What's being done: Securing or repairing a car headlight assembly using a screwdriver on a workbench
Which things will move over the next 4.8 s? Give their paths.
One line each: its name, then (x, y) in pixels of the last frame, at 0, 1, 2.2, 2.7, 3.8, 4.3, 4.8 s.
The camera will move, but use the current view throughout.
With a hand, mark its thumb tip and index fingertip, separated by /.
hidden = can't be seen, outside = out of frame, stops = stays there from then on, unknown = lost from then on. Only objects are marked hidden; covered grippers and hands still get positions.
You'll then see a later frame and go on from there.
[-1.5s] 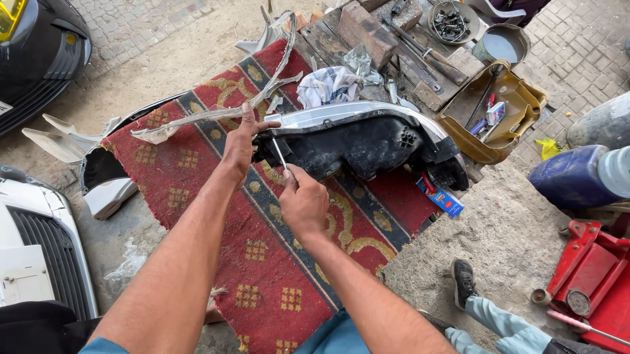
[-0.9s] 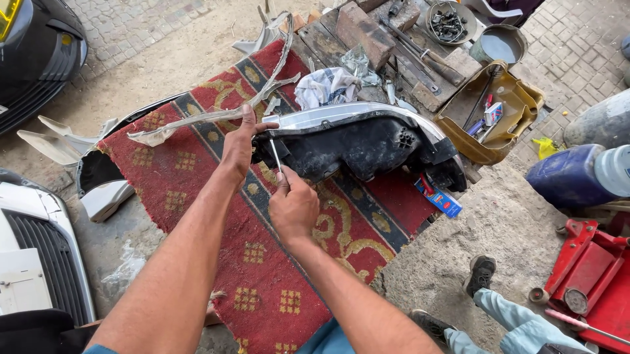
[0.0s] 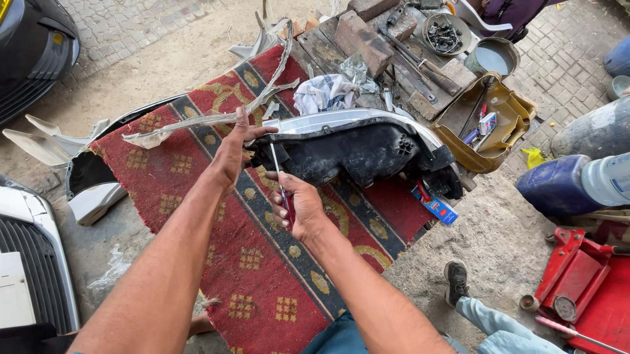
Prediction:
left hand: (239, 104)/(277, 126) (233, 110)/(274, 128) (234, 116)/(274, 133) (234, 115)/(275, 132) (238, 114)/(275, 132) stops
right hand: (279, 173)/(267, 173) (277, 167)/(265, 185) stops

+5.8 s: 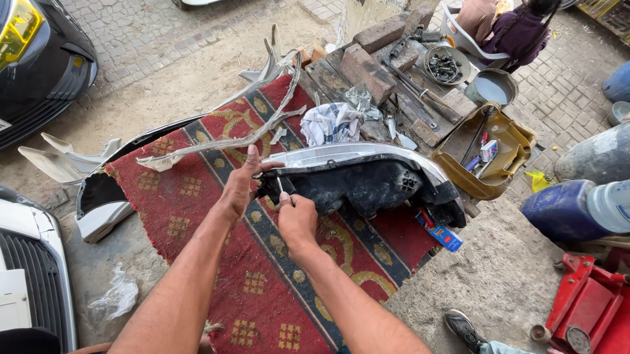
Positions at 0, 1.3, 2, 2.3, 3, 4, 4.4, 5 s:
car headlight assembly: (358, 181) (367, 178) (367, 181) (361, 192) (332, 183) (332, 188) (338, 184) (339, 170)
red-handled screwdriver: (285, 205) (461, 156) (406, 148) (401, 141) (401, 141) hidden hidden hidden
left hand: (254, 144)/(287, 161) (277, 166)/(267, 152) (281, 171)/(272, 160) (266, 165)/(259, 173) (232, 193)/(218, 187) (238, 208)/(236, 216) (258, 203)/(251, 207) (252, 188)/(246, 200)
right hand: (284, 195)/(274, 210) (450, 141)/(448, 146) (408, 153)/(407, 153) (423, 155)/(421, 175) (396, 159)/(394, 149) (414, 127)/(423, 139) (410, 123)/(412, 124) (421, 110)/(413, 121)

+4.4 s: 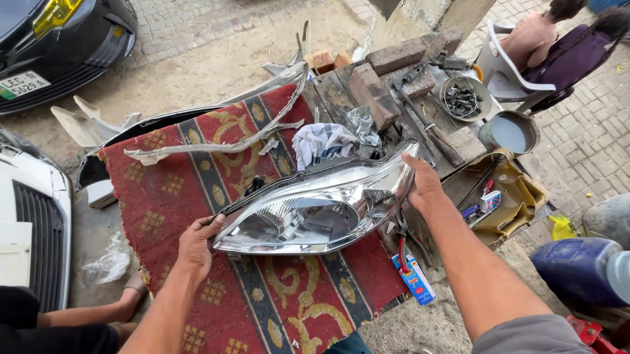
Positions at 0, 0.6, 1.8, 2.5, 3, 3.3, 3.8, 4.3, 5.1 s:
car headlight assembly: (313, 208) (314, 195) (331, 199) (320, 211) (320, 213) stops
left hand: (224, 216)/(219, 217) (221, 199)/(216, 209) (229, 206)/(221, 197) (233, 205)/(227, 203) (251, 204)/(239, 199) (252, 204)/(240, 198) (245, 206)/(236, 195) (277, 200)/(261, 184) (271, 193)/(260, 187)
right hand: (402, 157)/(408, 156) (413, 148)/(405, 156) (421, 159)/(413, 160) (403, 174)/(402, 179) (392, 177)/(396, 183) (395, 175)/(407, 185) (330, 216)/(346, 167) stops

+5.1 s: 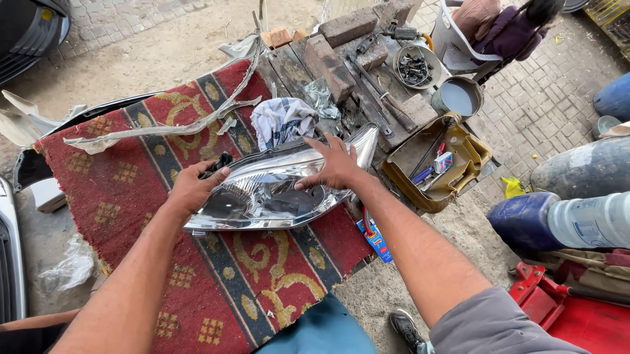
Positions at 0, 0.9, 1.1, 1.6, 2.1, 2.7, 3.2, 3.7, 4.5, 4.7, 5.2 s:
car headlight assembly: (278, 187) (276, 185) (276, 184) (277, 185) (277, 183) (280, 179) (277, 171) (274, 167) stops
left hand: (230, 170)/(219, 166) (229, 166)/(220, 163) (229, 165)/(220, 163) (229, 164)/(221, 162) (229, 163)/(220, 160) (228, 148)/(220, 147) (257, 175)/(223, 137) (251, 161)/(220, 134) stops
right hand: (292, 189)/(305, 139) (291, 183)/(305, 135) (291, 183)/(305, 135) (294, 189)/(305, 135) (296, 187)/(306, 135) (298, 186)/(313, 141) (291, 159)/(320, 138) (304, 188)/(313, 134) stops

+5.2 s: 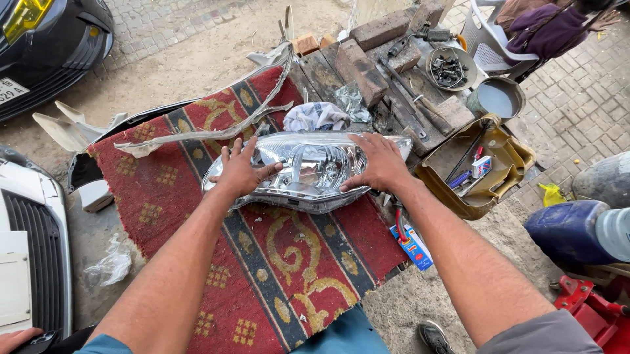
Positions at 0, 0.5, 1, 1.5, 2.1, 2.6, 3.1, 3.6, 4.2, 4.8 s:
left hand: (290, 165)/(256, 136) (289, 161)/(256, 135) (290, 163)/(256, 136) (289, 162)/(255, 136) (278, 195)/(254, 135) (269, 192)/(255, 134) stops
right hand: (337, 191)/(349, 137) (345, 199)/(360, 138) (348, 197)/(359, 136) (347, 197)/(358, 136) (348, 194)/(358, 134) (348, 186)/(358, 128) (357, 173)/(364, 129) (357, 167)/(366, 126) stops

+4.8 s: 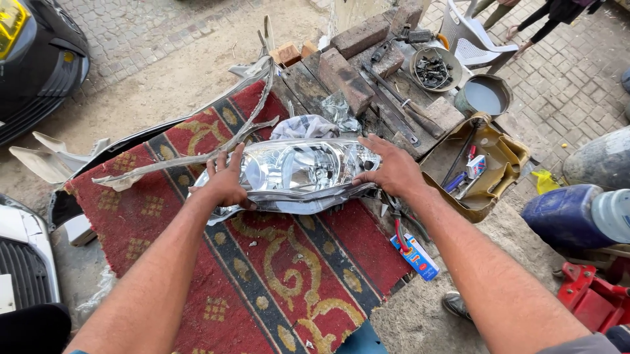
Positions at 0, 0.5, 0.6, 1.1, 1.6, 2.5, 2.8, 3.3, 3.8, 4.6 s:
car headlight assembly: (293, 176) (295, 174) (295, 174) (295, 175) (295, 174) (294, 176) (297, 176) (303, 172) (304, 175) (314, 172)
left hand: (260, 213)/(242, 146) (260, 214)/(242, 145) (260, 213)/(242, 145) (258, 212)/(242, 145) (257, 211)/(241, 146) (257, 213)/(241, 147) (257, 213)/(240, 146) (254, 211)/(236, 146) (254, 215)/(223, 156) (254, 223)/(235, 168)
right hand: (351, 182)/(357, 138) (352, 180)/(356, 138) (352, 180)/(356, 138) (350, 179)/(356, 137) (352, 181)/(358, 138) (351, 179)/(360, 138) (396, 160)/(399, 175) (388, 144)/(387, 167) (384, 145)/(390, 163) (402, 117)/(397, 146)

